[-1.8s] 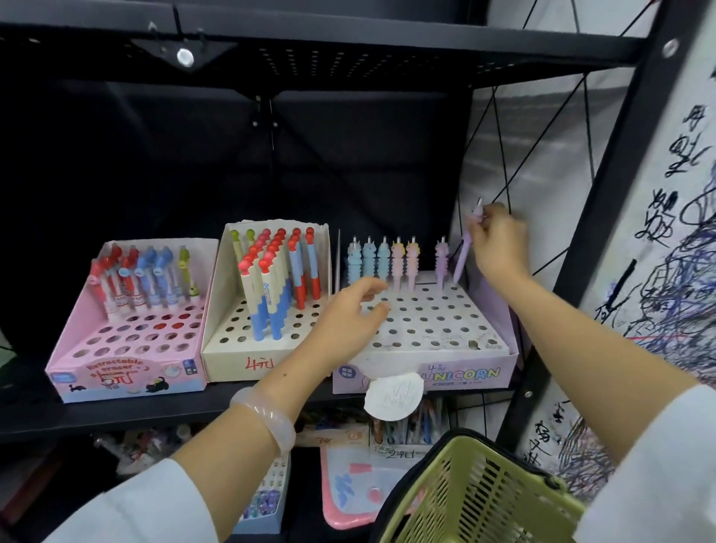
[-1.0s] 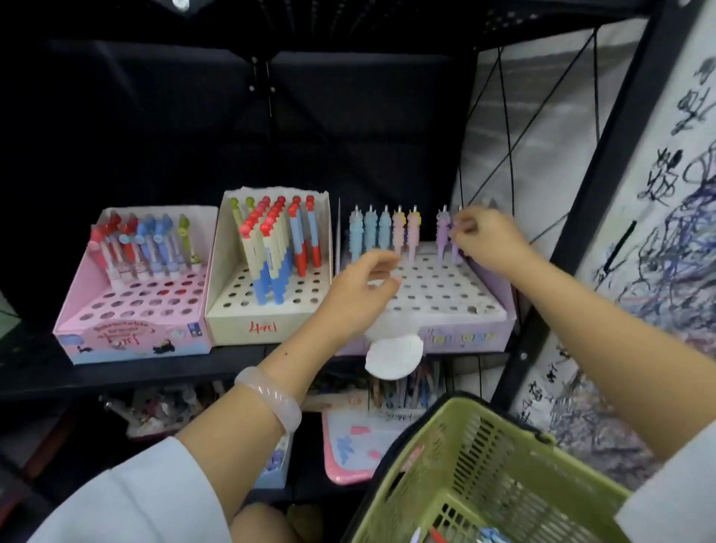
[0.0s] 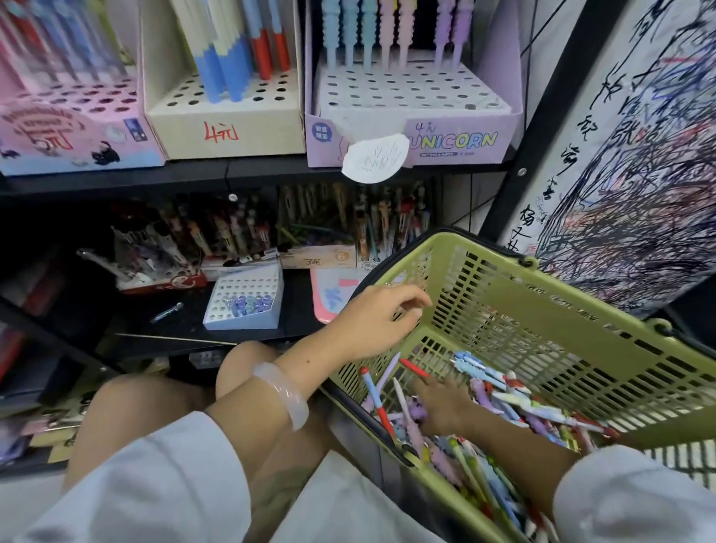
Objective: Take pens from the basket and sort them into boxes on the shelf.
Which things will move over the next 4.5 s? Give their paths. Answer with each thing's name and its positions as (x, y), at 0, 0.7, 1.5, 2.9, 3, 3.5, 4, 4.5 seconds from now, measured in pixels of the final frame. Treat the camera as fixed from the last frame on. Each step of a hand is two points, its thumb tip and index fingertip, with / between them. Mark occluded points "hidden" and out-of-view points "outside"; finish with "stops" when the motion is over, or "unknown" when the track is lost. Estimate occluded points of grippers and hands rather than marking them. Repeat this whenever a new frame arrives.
red and blue pen: (418, 372) (451, 296) (434, 212) outside outside (269, 12) hidden hidden
purple unicorn pen with blue head: hidden hidden (428, 243) (167, 82) (160, 74) (140, 53) (185, 9) outside
purple unicorn pen: (443, 365) (448, 322) (411, 243) (117, 24) (105, 22) outside outside outside
purple unicorn pen: (439, 382) (455, 337) (398, 252) (87, 40) (76, 31) (55, 8) outside outside
left hand: (418, 305)/(430, 301) (441, 344)/(436, 316) (433, 260)/(460, 264) (183, 75)/(199, 102) (164, 66)/(176, 88) (143, 62)/(158, 62) (185, 24)/(207, 28) outside/(310, 22)
right hand: (421, 428)/(416, 384) (450, 345)/(454, 327) (423, 228)/(403, 213) outside outside (271, 10)/(292, 26) outside outside

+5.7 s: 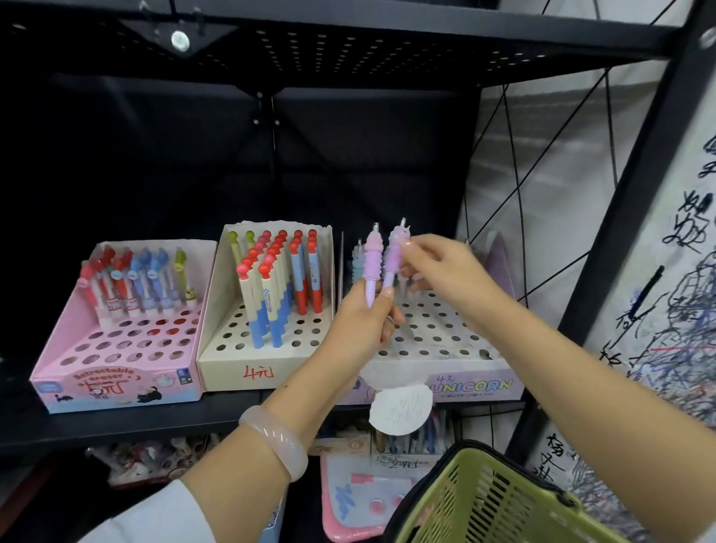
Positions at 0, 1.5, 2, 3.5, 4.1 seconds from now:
purple unicorn pen: (393, 261) (452, 274) (451, 274) (451, 274) hidden
purple unicorn pen: (373, 265) (393, 275) (480, 252) (461, 289) (461, 289)
left hand: (387, 284)/(398, 285) (381, 287)/(390, 291) (414, 308)/(408, 277) (433, 527)/(448, 507) outside
right hand: (398, 243)/(390, 252) (454, 245)/(449, 255) (483, 221)/(488, 216) (469, 518)/(460, 514) outside

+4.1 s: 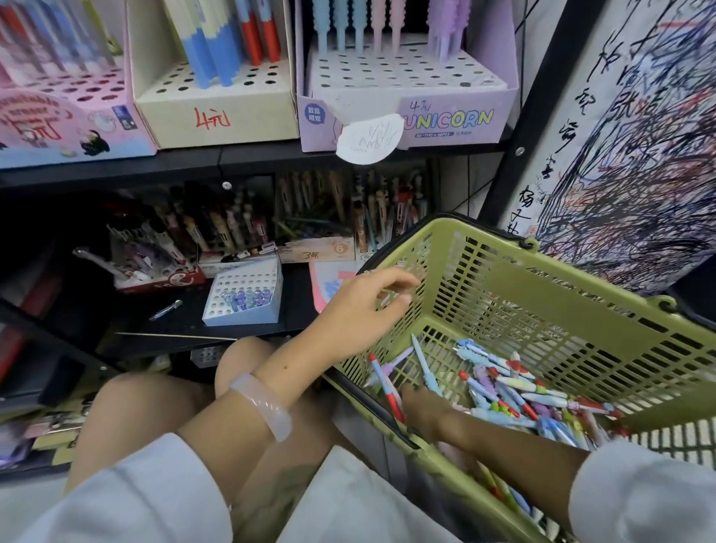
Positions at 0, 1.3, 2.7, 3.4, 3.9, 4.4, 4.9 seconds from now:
pink unicorn pen: hidden (482, 247) (261, 78) outside outside outside outside
red and blue pen: (387, 390) (517, 182) (199, 93) outside outside outside outside
blue unicorn pen: hidden (413, 241) (168, 58) outside outside outside outside
pink unicorn pen: hidden (452, 236) (187, 26) outside outside outside outside
blue unicorn pen: hidden (419, 279) (214, 109) (262, 12) (272, 19) (266, 21) (266, 24)
left hand: (408, 293)/(424, 282) (442, 289)/(440, 291) (252, 109)/(266, 108) (288, 14)/(297, 16) (298, 24)/(307, 28) (293, 24)/(299, 22) (291, 30)/(301, 31)
right hand: (405, 421)/(405, 402) (472, 190)/(457, 194) (279, 12)/(272, 46) outside outside outside outside

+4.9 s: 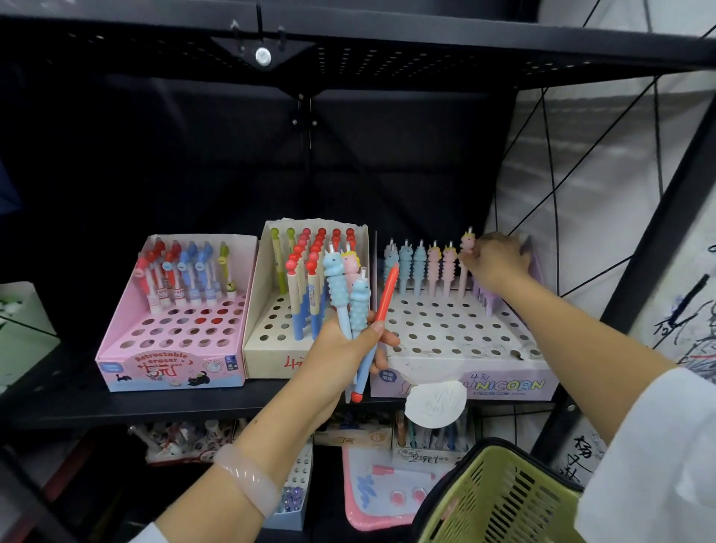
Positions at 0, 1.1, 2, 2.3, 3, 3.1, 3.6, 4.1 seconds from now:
red and blue pen: (375, 333) (328, 333) (337, 270) (330, 281) hidden hidden hidden hidden
blue unicorn pen: (338, 291) (279, 290) (220, 305) (228, 304) (416, 246) (423, 252) (405, 271) hidden
pink unicorn pen: (351, 272) (293, 272) (234, 285) (242, 284) (323, 300) (329, 299) (337, 300) (362, 294)
blue unicorn pen: (359, 313) (305, 316) (248, 329) (253, 329) (307, 305) (311, 305) (317, 307) (339, 302)
left hand: (378, 320)/(385, 318) (332, 311)/(340, 314) (274, 325)/(278, 327) (273, 326)/(272, 308) (326, 325)/(334, 325) (330, 325)/(340, 328) (334, 326)/(346, 332) (357, 315)/(372, 325)
right hand: (464, 248)/(478, 252) (352, 293)/(339, 262) (338, 300)/(338, 307) (341, 275)/(344, 284) (431, 217)/(428, 226) (430, 227)/(436, 231) (402, 263)/(411, 271) (361, 282)/(355, 285)

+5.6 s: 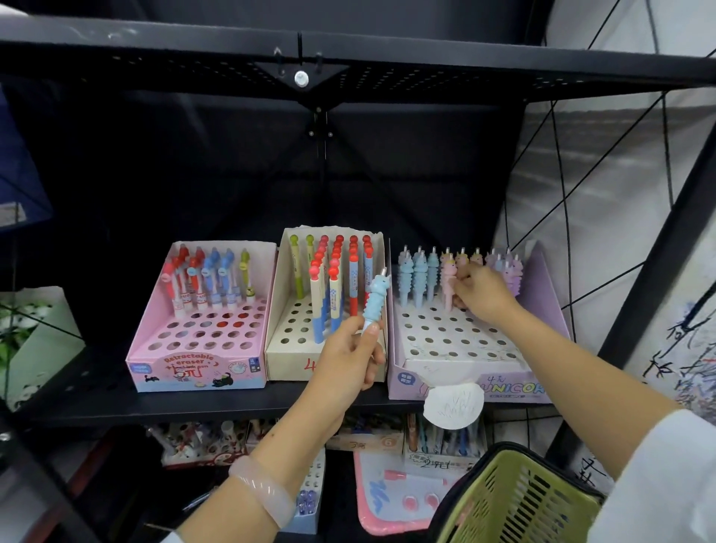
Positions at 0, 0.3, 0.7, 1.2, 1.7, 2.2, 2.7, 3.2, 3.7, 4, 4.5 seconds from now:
blue unicorn pen: (374, 305) (384, 299) (449, 256) (437, 269) (434, 274) stops
left hand: (373, 322)/(387, 321) (381, 316)/(396, 324) (384, 324)/(390, 298) (377, 334)/(382, 303) (380, 339)/(391, 318) (382, 343)/(394, 324) (469, 458)/(485, 447) outside outside outside outside
right hand: (452, 280)/(455, 290) (403, 275)/(396, 285) (461, 228)/(464, 231) (439, 255)/(449, 261) (437, 261)/(447, 265) (456, 298)/(446, 278) (477, 409)/(471, 426) outside outside outside (533, 532)/(527, 526)

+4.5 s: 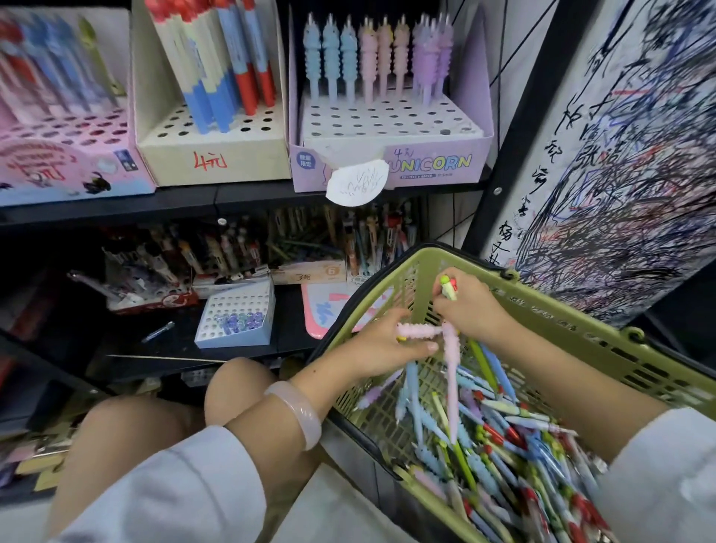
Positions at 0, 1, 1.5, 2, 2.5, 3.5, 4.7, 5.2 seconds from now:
green pen: (474, 345) (472, 306) (396, 253) (295, 154) outside (141, 29) (124, 23) (124, 23)
white and blue pen with red top: (492, 360) (469, 323) (379, 292) (260, 144) (42, 70) (46, 49) (203, 54) (203, 54)
bunch of pink, green and blue pens: (431, 331) (414, 287) (364, 235) (236, 148) (34, 85) (36, 65) (82, 81) (57, 73)
pink unicorn pen: (452, 378) (389, 398) (389, 398) (389, 398) hidden hidden hidden hidden
left hand: (439, 341)/(425, 321) (418, 291)/(421, 307) (386, 244)/(395, 261) (262, 151)/(275, 173) (65, 86)/(76, 88) (63, 63)/(82, 69) (106, 75)/(120, 75) (75, 65)/(96, 66)
right hand: (439, 301)/(432, 295) (438, 258)/(432, 243) (381, 150)/(373, 154) (287, 96)/(284, 135) outside outside outside outside/(157, 0)

